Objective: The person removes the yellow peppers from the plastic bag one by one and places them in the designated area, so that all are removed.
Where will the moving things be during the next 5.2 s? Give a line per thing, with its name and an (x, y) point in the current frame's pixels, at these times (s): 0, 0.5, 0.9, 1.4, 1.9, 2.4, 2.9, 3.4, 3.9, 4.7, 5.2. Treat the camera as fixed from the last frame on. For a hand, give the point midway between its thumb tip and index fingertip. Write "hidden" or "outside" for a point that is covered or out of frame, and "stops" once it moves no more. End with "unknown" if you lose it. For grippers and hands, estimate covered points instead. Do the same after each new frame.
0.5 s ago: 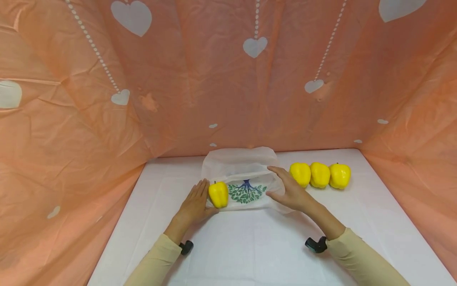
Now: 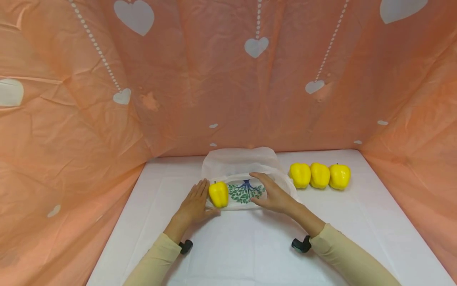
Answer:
yellow bell pepper: (218, 195) (218, 195) (218, 195) (218, 195) (221, 194) (230, 188) (243, 180) (261, 175) (279, 172) (314, 169) (332, 169)
right hand: (248, 187) (232, 192) (224, 193) (219, 194) (221, 193) (231, 188) (244, 180) (264, 175) (282, 173) (317, 171) (335, 172)

